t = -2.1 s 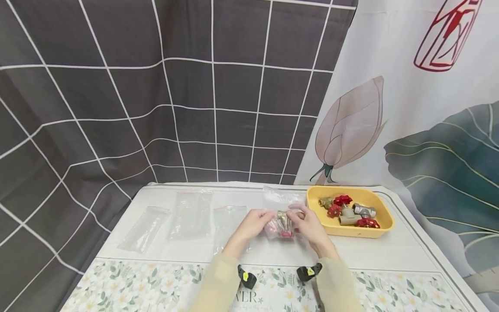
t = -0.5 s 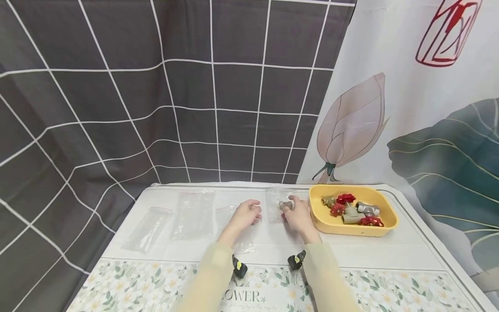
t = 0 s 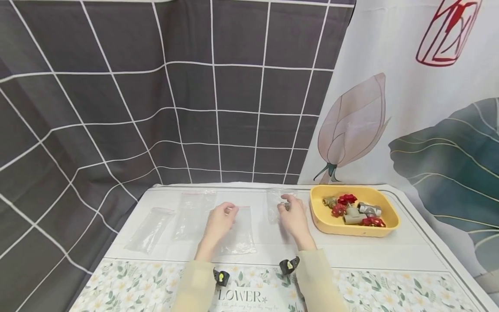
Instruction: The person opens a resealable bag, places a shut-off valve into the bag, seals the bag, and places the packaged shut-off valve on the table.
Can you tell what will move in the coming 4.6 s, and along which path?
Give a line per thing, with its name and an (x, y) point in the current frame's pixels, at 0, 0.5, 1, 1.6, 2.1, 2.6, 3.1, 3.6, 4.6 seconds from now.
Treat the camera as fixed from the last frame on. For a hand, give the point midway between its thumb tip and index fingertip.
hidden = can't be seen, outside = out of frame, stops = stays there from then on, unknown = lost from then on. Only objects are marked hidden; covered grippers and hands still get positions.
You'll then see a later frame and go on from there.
clear resealable bag: (237, 231) (237, 231) (239, 231) (252, 225) (252, 220) (250, 221) (251, 223) (252, 227) (262, 229)
left hand: (240, 208) (228, 220) (233, 227) (247, 215) (245, 211) (244, 212) (246, 211) (253, 214) (254, 231)
right hand: (284, 201) (269, 200) (270, 204) (274, 200) (268, 208) (265, 209) (265, 211) (264, 211) (280, 210)

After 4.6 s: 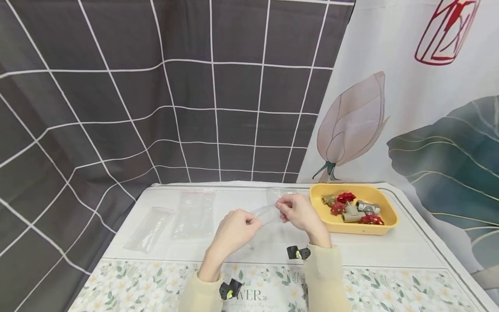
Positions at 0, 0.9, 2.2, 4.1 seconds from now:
left hand: (254, 230) (248, 204) unknown
right hand: (279, 209) (274, 212) (324, 191) (344, 200)

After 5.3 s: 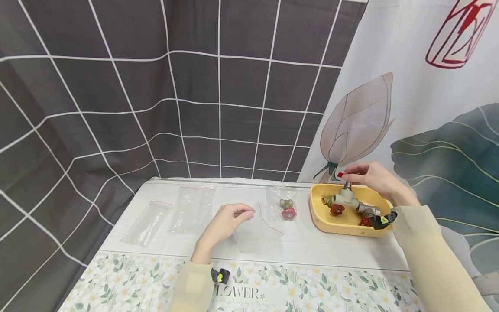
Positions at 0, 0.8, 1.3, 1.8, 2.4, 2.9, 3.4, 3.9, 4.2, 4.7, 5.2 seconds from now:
large gray shut-off valve with red handwheel: (346, 191) (329, 194) (307, 192) (282, 194) (269, 200) (264, 201) (261, 204) (260, 209) (261, 211) (260, 213) (259, 216)
left hand: (257, 213) (257, 212) (257, 212) (255, 207) (255, 205) (259, 204) (264, 209) (261, 206) (264, 207) (264, 207) (263, 203)
right hand: (348, 177) (334, 178) (314, 180) (286, 182) (272, 189) (265, 192) (262, 195) (259, 201) (259, 203) (257, 203) (275, 194)

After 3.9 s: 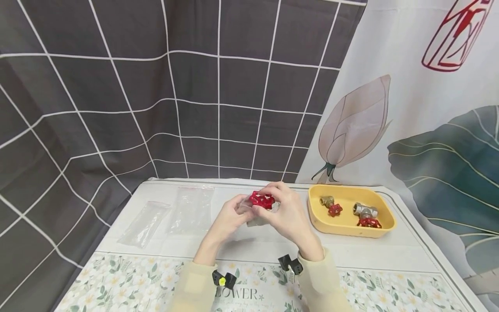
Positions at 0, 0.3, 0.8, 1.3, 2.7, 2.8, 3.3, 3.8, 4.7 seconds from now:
clear resealable bag: (251, 226) (252, 227) (253, 226) (253, 225) (259, 227) (261, 227) (269, 230) stops
large gray shut-off valve with red handwheel: (260, 209) (261, 211) (259, 214) (258, 216) (263, 219) (264, 220) (271, 235) stops
right hand: (258, 202) (258, 203) (257, 203) (274, 194) (279, 214) (280, 213) (284, 213) (292, 215) (275, 211)

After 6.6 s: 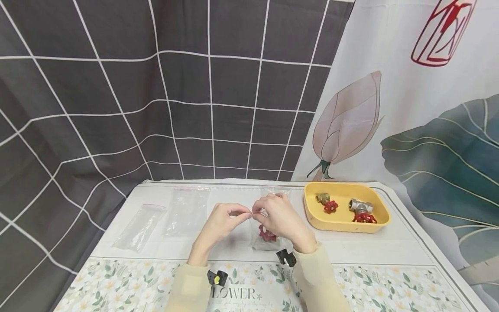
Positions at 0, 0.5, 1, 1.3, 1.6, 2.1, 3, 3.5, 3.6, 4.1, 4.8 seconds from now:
right hand: (256, 218) (260, 218) (259, 219) (262, 219) (264, 219) (263, 220) (267, 221) (268, 221) stops

